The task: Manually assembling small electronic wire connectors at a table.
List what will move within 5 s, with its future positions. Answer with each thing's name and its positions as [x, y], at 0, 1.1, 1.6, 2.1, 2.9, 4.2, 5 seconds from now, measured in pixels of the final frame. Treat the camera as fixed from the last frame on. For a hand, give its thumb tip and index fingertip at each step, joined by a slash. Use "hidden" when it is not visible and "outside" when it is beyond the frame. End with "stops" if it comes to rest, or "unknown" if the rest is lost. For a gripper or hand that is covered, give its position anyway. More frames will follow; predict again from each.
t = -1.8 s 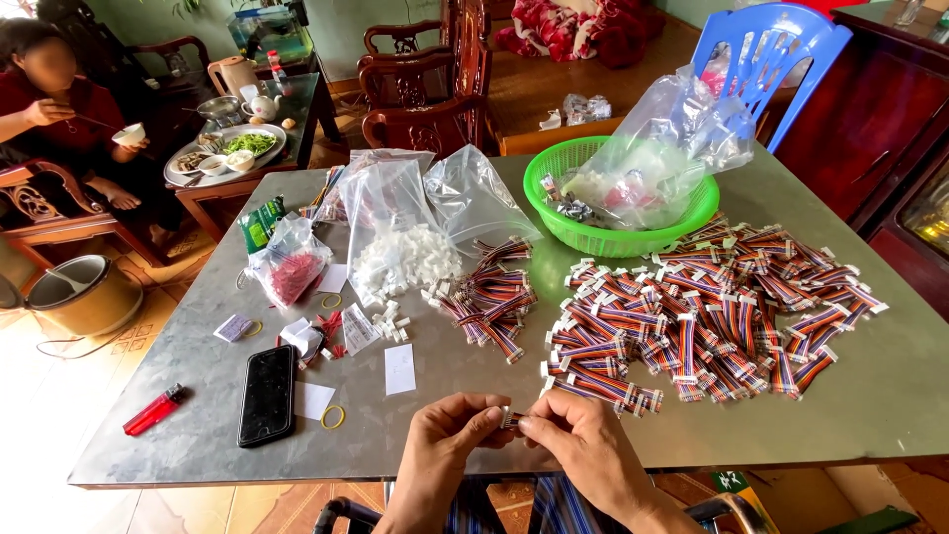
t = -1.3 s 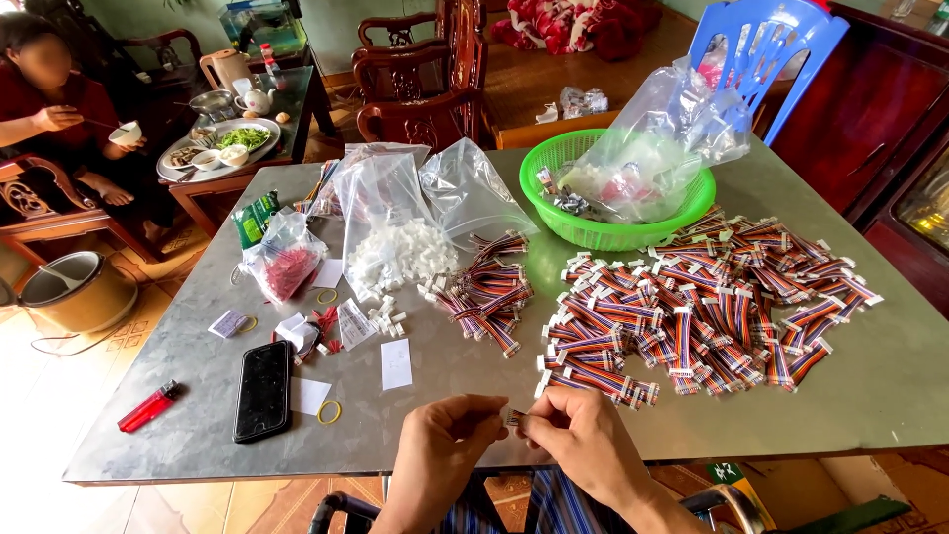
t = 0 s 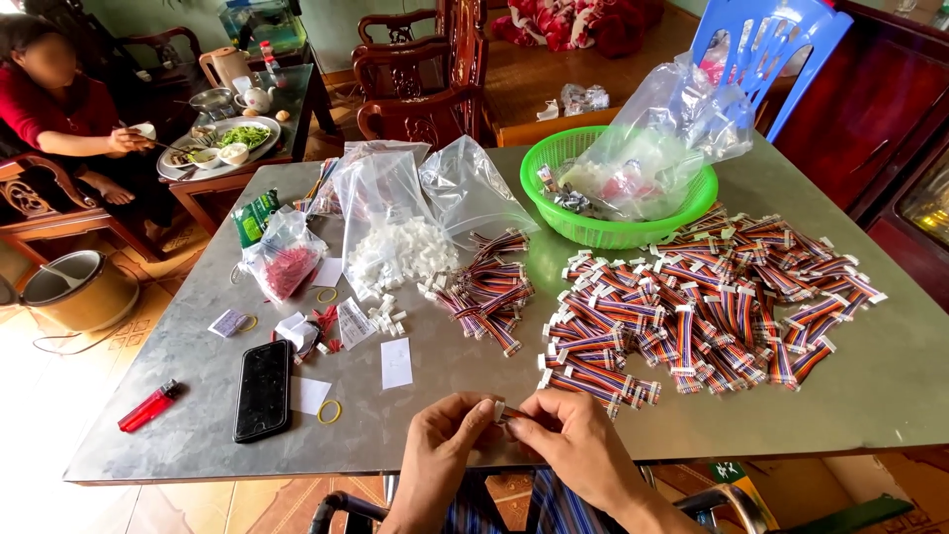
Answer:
multicolored ribbon cable: [515, 415] [512, 413] [534, 392] [555, 373] [552, 381] hidden hidden
small white connector housing: [498, 411] hidden hidden [540, 369] [530, 372] hidden hidden
multicolored ribbon cable: hidden hidden hidden hidden [486, 350] [473, 375] [458, 339]
left hand: [490, 404]/[505, 406] [501, 400]/[507, 423] [510, 382]/[507, 408] [535, 298]/[522, 268] [475, 373]/[484, 368] [449, 352]/[464, 339] [440, 364]/[445, 338]
right hand: [508, 423]/[512, 439] [506, 417]/[506, 433] [518, 400]/[526, 427] [543, 376]/[548, 399] [538, 384]/[539, 385] [473, 427]/[481, 379] [475, 418]/[482, 366]

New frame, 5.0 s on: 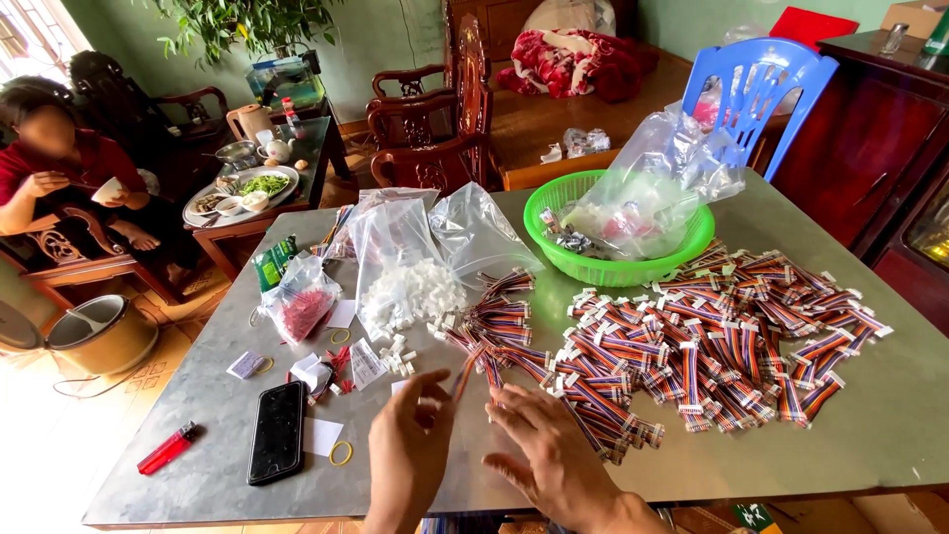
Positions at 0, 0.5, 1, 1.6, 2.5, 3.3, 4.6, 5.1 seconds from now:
multicolored ribbon cable: [464, 378] [526, 427] [534, 449] [528, 480] [537, 482] [518, 442] [517, 446] [525, 439]
left hand: [447, 404]/[451, 378] [519, 462]/[505, 428] [529, 481]/[516, 437] [526, 453]/[519, 454] [523, 438]/[524, 448] [509, 431]/[509, 439] [417, 358]/[416, 356] [463, 398]/[472, 389]
right hand: [481, 458]/[488, 405] [513, 457]/[511, 462] [522, 442]/[526, 454] [514, 464]/[510, 476] [520, 459]/[521, 482] [516, 448]/[516, 464] [519, 449]/[515, 461] [525, 439]/[520, 447]

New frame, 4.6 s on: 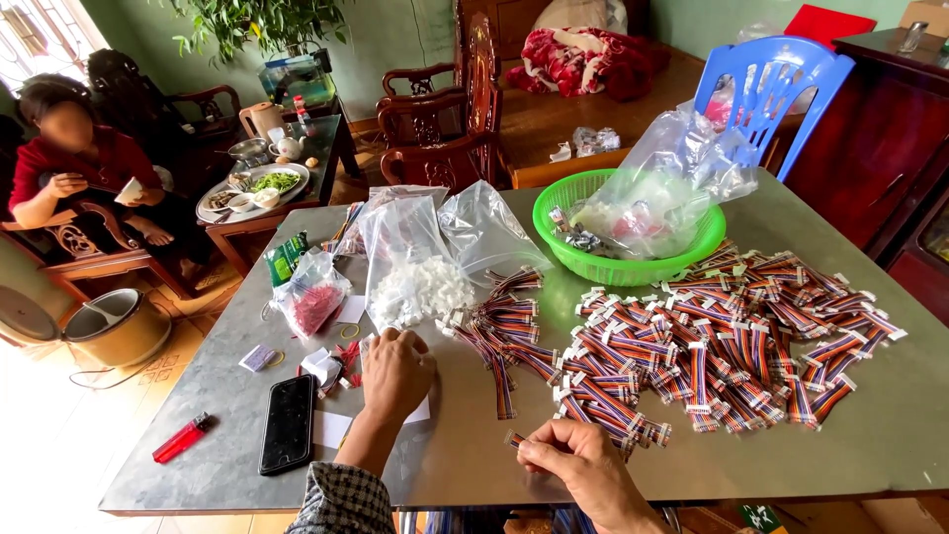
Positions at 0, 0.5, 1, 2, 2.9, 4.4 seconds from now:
small white connector housing: hidden hidden [518, 430] [514, 440] [515, 450] [511, 449]
left hand: [424, 354]/[423, 352] [469, 394]/[477, 386] [502, 430]/[508, 430] [508, 437]/[518, 429] [512, 455]/[518, 442] [506, 447]/[513, 442]
right hand: [523, 446]/[519, 458] [530, 436]/[525, 444] [531, 438]/[527, 453] [529, 447]/[539, 471] [528, 453]/[532, 474] [519, 458]/[520, 469]

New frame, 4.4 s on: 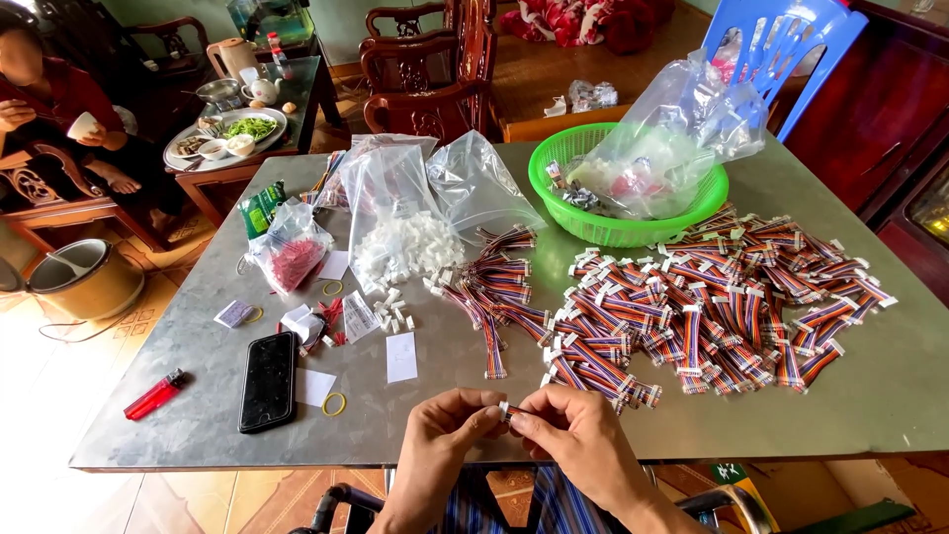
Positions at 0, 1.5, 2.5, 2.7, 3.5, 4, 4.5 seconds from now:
multicolored ribbon cable: [517, 415] [516, 411] [579, 368] [575, 373] hidden hidden hidden
small white connector housing: [504, 409] hidden [561, 358] [558, 372] hidden hidden hidden
multicolored ribbon cable: [492, 350] [492, 350] [487, 332] [452, 329] [505, 367] [522, 397] [520, 429]
left hand: [499, 408]/[506, 403] [503, 400]/[505, 424] [459, 364]/[467, 363] [436, 359]/[448, 349] [502, 400]/[482, 369] [523, 425]/[501, 385] [516, 404]/[506, 405]
right hand: [512, 419]/[512, 429] [509, 419]/[513, 438] [572, 378]/[579, 371] [561, 379]/[577, 372] [499, 400]/[489, 399] [513, 399]/[511, 402] [505, 416]/[504, 425]

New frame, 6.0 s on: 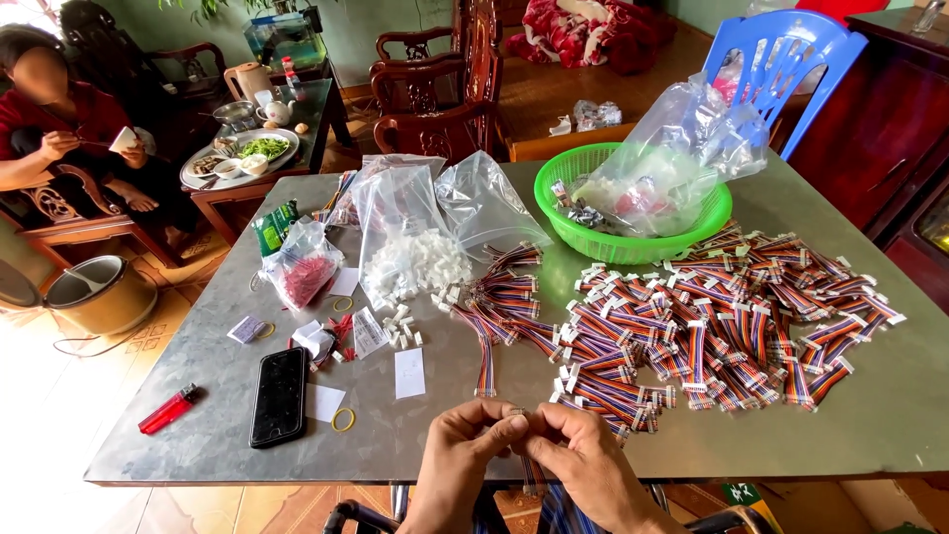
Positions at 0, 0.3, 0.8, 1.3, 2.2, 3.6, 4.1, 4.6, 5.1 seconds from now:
multicolored ribbon cable: [529, 452] [533, 455] [520, 422] [532, 408] [528, 415] [535, 430] [534, 426] [542, 428] [537, 422]
small white connector housing: hidden hidden hidden hidden [508, 403] [520, 426] [519, 424] [517, 425] [515, 417]
left hand: [524, 419]/[520, 425] [527, 416]/[522, 434] [516, 410]/[505, 415] [419, 333]/[410, 334] [503, 402]/[514, 391] [517, 430]/[526, 413] [513, 429]/[526, 414] [513, 425]/[525, 413] [507, 412]/[523, 401]
right hand: [516, 434]/[519, 453] [517, 436]/[520, 454] [520, 420]/[512, 436] [531, 410]/[539, 429] [530, 418]/[525, 430] [538, 431]/[549, 455] [530, 430]/[534, 446] [528, 438]/[543, 452] [524, 428]/[531, 448]

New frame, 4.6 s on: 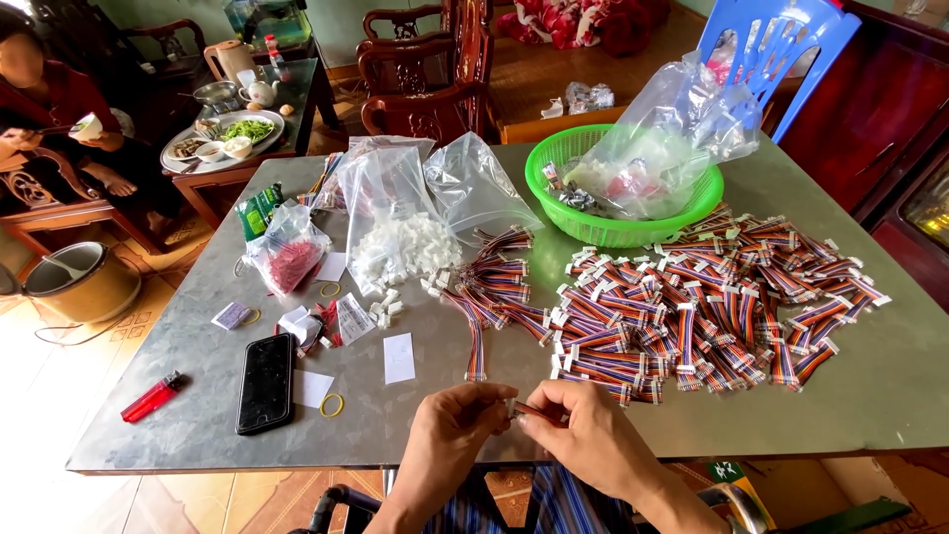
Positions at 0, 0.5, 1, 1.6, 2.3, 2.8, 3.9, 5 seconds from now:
multicolored ribbon cable: [535, 411] [530, 405] [522, 408] [545, 393] [569, 379] hidden hidden hidden
multicolored ribbon cable: [476, 352] [476, 352] [476, 352] [476, 352] [476, 339] [461, 341] [525, 402] [535, 443]
left hand: [506, 408]/[518, 396] [500, 396]/[516, 385] [509, 404]/[516, 420] [508, 396]/[506, 421] [468, 388]/[474, 380] [460, 374]/[444, 362] [520, 428]/[497, 405] [522, 402]/[519, 408]
right hand: [521, 421]/[536, 435] [517, 412]/[524, 431] [515, 408]/[517, 426] [514, 409]/[515, 428] [555, 391]/[554, 362] [540, 373]/[548, 362] [514, 399]/[517, 412] [516, 416]/[530, 437]

